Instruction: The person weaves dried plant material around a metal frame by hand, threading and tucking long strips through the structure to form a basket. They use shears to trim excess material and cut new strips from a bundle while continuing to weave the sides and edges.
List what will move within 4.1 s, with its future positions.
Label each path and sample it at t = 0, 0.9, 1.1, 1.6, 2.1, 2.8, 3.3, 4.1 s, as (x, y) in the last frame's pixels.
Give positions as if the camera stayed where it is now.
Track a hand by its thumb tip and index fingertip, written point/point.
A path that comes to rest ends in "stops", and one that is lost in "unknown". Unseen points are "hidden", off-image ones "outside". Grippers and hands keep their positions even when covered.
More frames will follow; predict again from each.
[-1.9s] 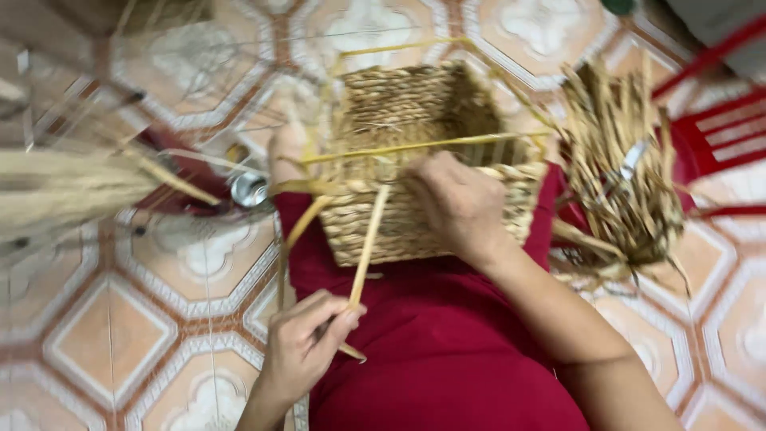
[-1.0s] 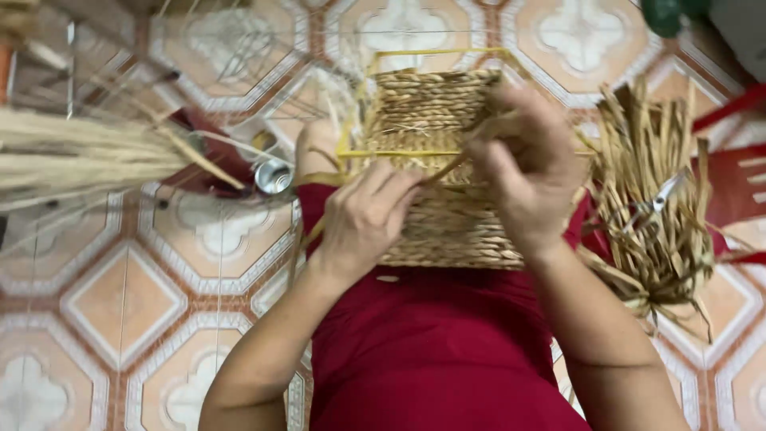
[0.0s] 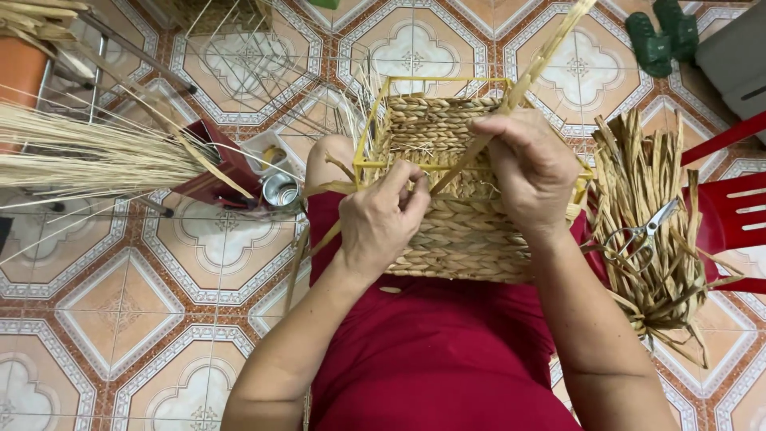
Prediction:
long flat dried plant strip: (512, 98) (492, 197) (466, 210) (459, 180) (454, 112) (444, 119) (438, 134) (441, 148)
left hand: (418, 178)/(415, 177) (423, 198)/(419, 193) (419, 195)/(413, 190) (420, 197)/(410, 192) (425, 217)/(423, 208) (431, 230)/(438, 211) (434, 229)/(438, 213) (421, 204)/(426, 184)
right hand: (493, 136)/(485, 125) (487, 190)/(481, 170) (456, 198)/(463, 183) (476, 164)/(462, 148) (461, 85)/(454, 99) (445, 150)/(437, 149) (442, 166)/(435, 163) (474, 191)/(466, 170)

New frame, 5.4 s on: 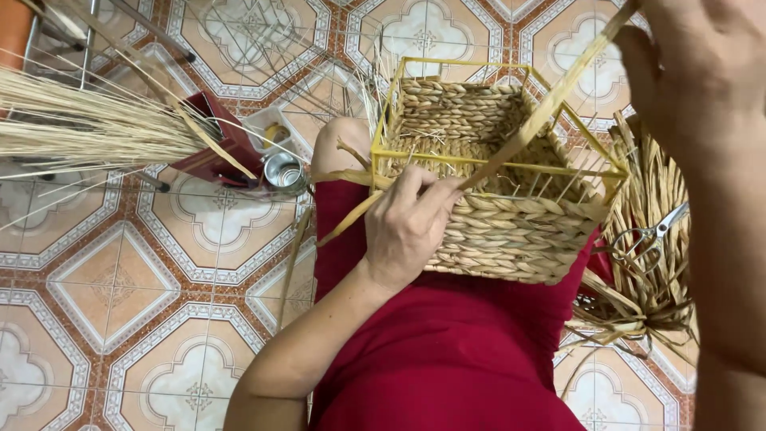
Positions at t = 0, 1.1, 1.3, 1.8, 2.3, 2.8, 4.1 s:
long flat dried plant strip: hidden (509, 117) (499, 102) (493, 125) (488, 131) (490, 135) (480, 137)
left hand: (461, 196)/(456, 186) (456, 185)/(442, 186) (456, 198)/(447, 194) (468, 218)/(476, 198) (464, 224)/(477, 203) (463, 227)/(478, 205) (463, 196)/(465, 176)

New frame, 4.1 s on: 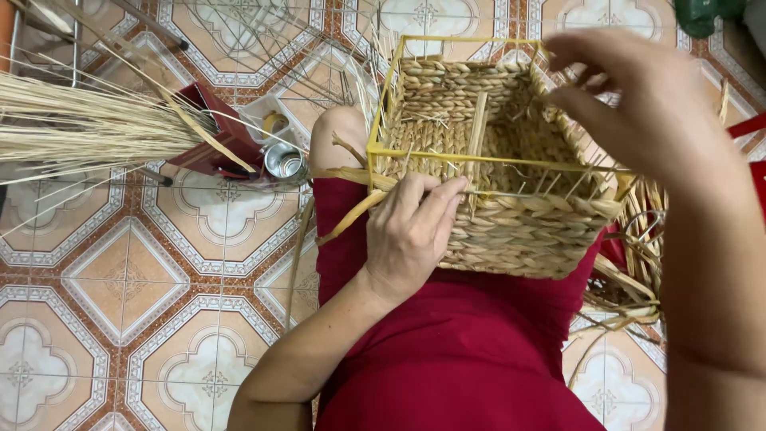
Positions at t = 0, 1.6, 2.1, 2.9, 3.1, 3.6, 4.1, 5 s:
long flat dried plant strip: (478, 132) hidden (455, 175) (482, 139) (488, 134) (490, 116) (484, 120) (470, 148)
left hand: (461, 196)/(462, 175) (475, 204)/(475, 176) (477, 202)/(452, 198) (476, 204)/(453, 208) (471, 212)/(455, 211) (465, 219)/(476, 201) (462, 221)/(476, 203) (485, 223)/(473, 212)

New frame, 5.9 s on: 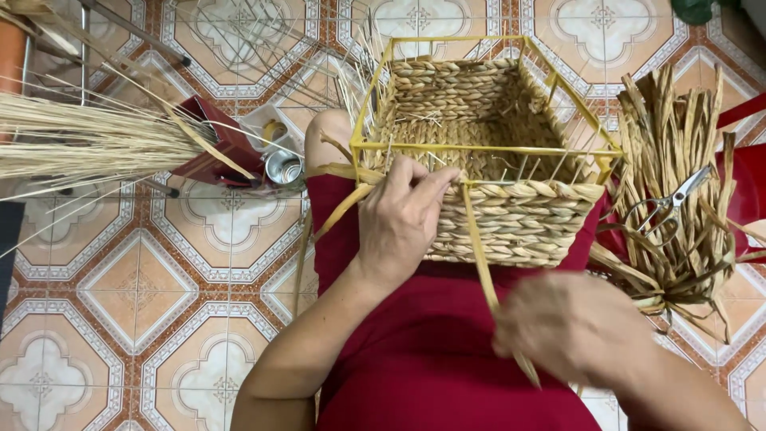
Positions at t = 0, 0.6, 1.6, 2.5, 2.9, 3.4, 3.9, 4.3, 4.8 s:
long flat dried plant strip: (485, 273) (522, 99) (475, 149) (483, 118) (480, 114) (465, 132) (460, 141) (462, 172) (511, 238)
left hand: (447, 189)/(455, 170) (432, 198)/(462, 175) (463, 189)/(442, 191) (460, 201)/(452, 193) (460, 209)/(461, 190) (466, 215)/(462, 201) (467, 218)/(463, 204) (460, 215)/(453, 210) (454, 211)/(466, 187)
right hand: (496, 318)/(506, 313) outside/(622, 2) (462, 139)/(463, 140) (491, 99)/(470, 79) (471, 108)/(460, 124) (463, 147)/(459, 148) (463, 163)/(468, 172) (488, 149)/(489, 129) (505, 254)/(507, 239)

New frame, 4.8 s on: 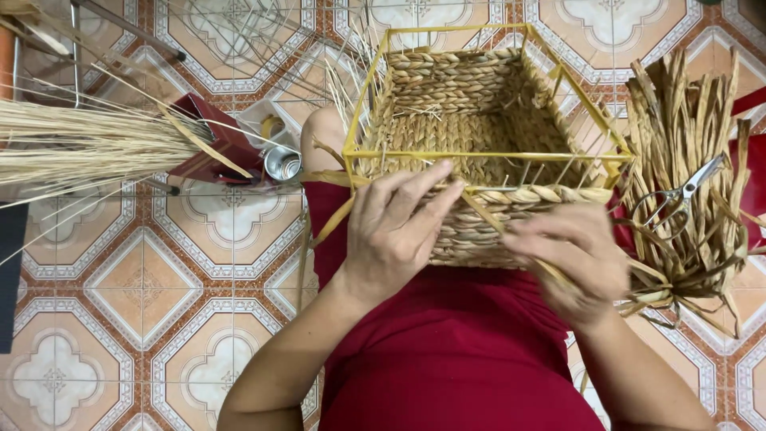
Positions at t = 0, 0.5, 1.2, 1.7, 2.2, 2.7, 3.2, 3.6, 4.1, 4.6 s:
long flat dried plant strip: (509, 237) (590, 190) (512, 152) (487, 163) (496, 109) (482, 119) (470, 142) (473, 158) (483, 166) (491, 262)
left hand: (449, 210)/(459, 186) (438, 199)/(463, 182) (467, 204)/(484, 174) (444, 207)/(467, 188) (438, 207)/(465, 188) (457, 217)/(489, 201) (451, 215)/(485, 202) (462, 210)/(474, 194) (458, 199)/(473, 174) (456, 196)/(473, 172)
right hand: (502, 253)/(504, 238) (666, 201)/(650, 202) (495, 175)/(459, 163) (491, 157)/(484, 157) (501, 99)/(493, 76) (493, 109)/(483, 108) (475, 148)/(476, 147) (486, 179)/(488, 185) (512, 229)/(501, 206) (499, 316)/(499, 307)

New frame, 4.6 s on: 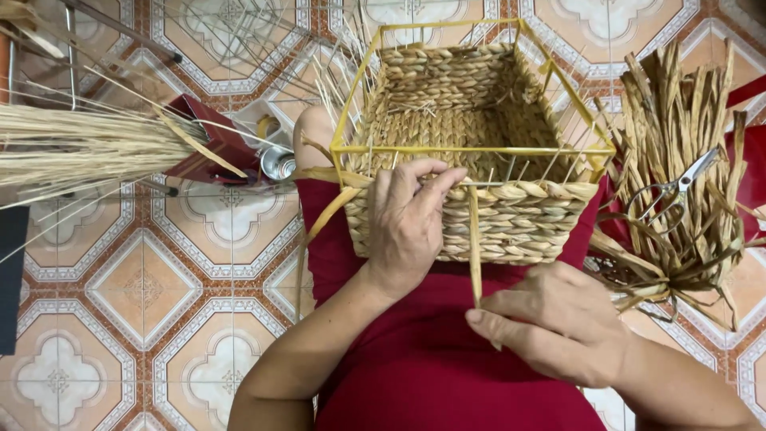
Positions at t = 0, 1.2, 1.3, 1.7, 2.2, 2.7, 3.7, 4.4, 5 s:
long flat dried plant strip: (475, 257) (469, 155) (465, 149) (449, 161) (467, 110) (470, 118) (480, 192) (484, 221) (530, 129)
left hand: (443, 193)/(459, 169) (446, 200)/(448, 168) (444, 196)/(442, 167) (433, 198)/(445, 181) (437, 202)/(463, 183) (443, 208)/(474, 188) (467, 199)/(469, 175) (457, 186)/(466, 174) (441, 198)/(474, 177)
right hand: (483, 311)/(482, 302) (465, 162)/(455, 161) (460, 150)/(462, 154) (463, 164)/(460, 162) (468, 122)/(471, 116) (480, 99)/(477, 89) (474, 181)/(479, 179) (490, 255)/(506, 258) (615, 66)/(623, 70)

